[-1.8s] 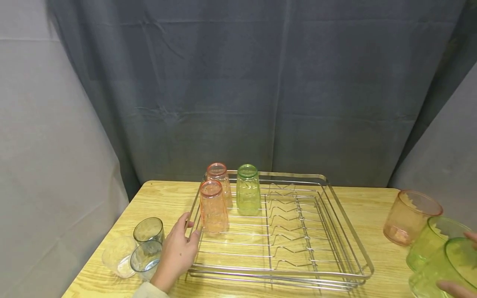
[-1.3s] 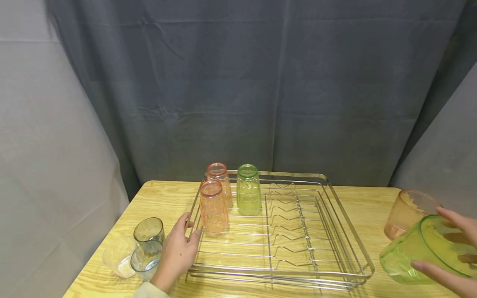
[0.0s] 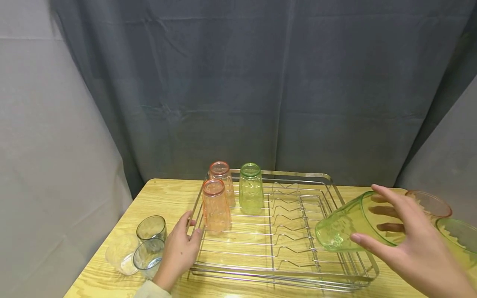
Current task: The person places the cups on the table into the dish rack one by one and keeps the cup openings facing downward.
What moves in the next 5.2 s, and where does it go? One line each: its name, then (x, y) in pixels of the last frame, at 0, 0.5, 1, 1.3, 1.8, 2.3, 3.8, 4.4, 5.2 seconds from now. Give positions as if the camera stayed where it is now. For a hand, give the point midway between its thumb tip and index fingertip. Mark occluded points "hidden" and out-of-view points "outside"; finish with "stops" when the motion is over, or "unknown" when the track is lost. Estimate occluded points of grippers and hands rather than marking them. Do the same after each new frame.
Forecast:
tall green plastic cup: (356, 224) (339, 223) (332, 223) (323, 225) (309, 230) (298, 234) (285, 234) (268, 226) (256, 223)
left hand: (205, 216) (205, 216) (202, 215) (212, 215) (263, 236) (273, 242) (262, 231) (250, 227) (242, 219)
right hand: (364, 208) (349, 206) (343, 208) (337, 210) (322, 215) (315, 218) (313, 224) (331, 221) (350, 218)

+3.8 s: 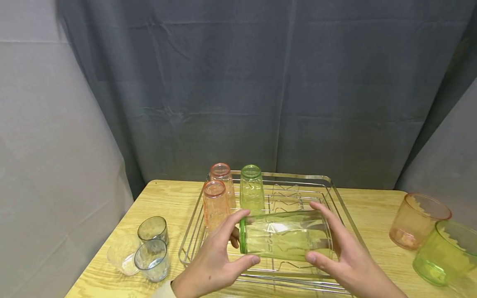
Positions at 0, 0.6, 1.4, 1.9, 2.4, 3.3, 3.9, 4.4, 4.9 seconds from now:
tall green plastic cup: (285, 235) (268, 227) (256, 224) (252, 217) (251, 209) (253, 204) (256, 208) stops
left hand: (262, 232) (250, 227) (242, 220) (242, 212) (246, 201) (253, 190) (259, 191) (262, 195) (266, 191)
right hand: (313, 225) (330, 222) (350, 220) (349, 224) stops

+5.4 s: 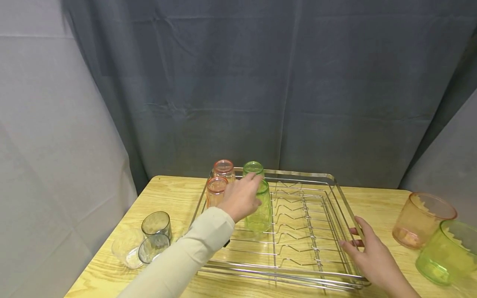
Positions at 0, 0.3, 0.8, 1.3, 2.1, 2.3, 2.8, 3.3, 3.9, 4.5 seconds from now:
left hand: (267, 188) (267, 188) (263, 184) (245, 198) (208, 207) (208, 207) (208, 207) (206, 208) stops

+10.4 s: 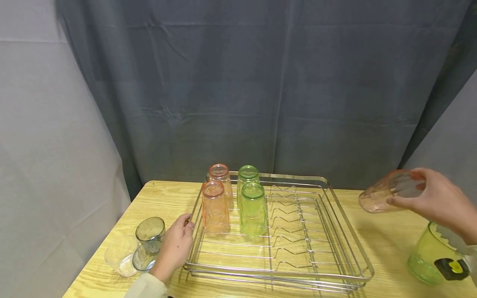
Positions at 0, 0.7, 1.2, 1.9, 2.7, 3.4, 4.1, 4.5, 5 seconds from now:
tall orange plastic cup: (391, 192) (379, 203) (368, 211) (341, 223) (317, 227) (290, 236) (278, 240) stops
left hand: (201, 215) (200, 216) (200, 215) (200, 215) (201, 209) (256, 236) (258, 239) (253, 238) (252, 231)
right hand: (402, 184) (393, 195) (379, 208) (354, 219) (336, 222) (316, 230) (310, 234) (307, 234) (305, 238)

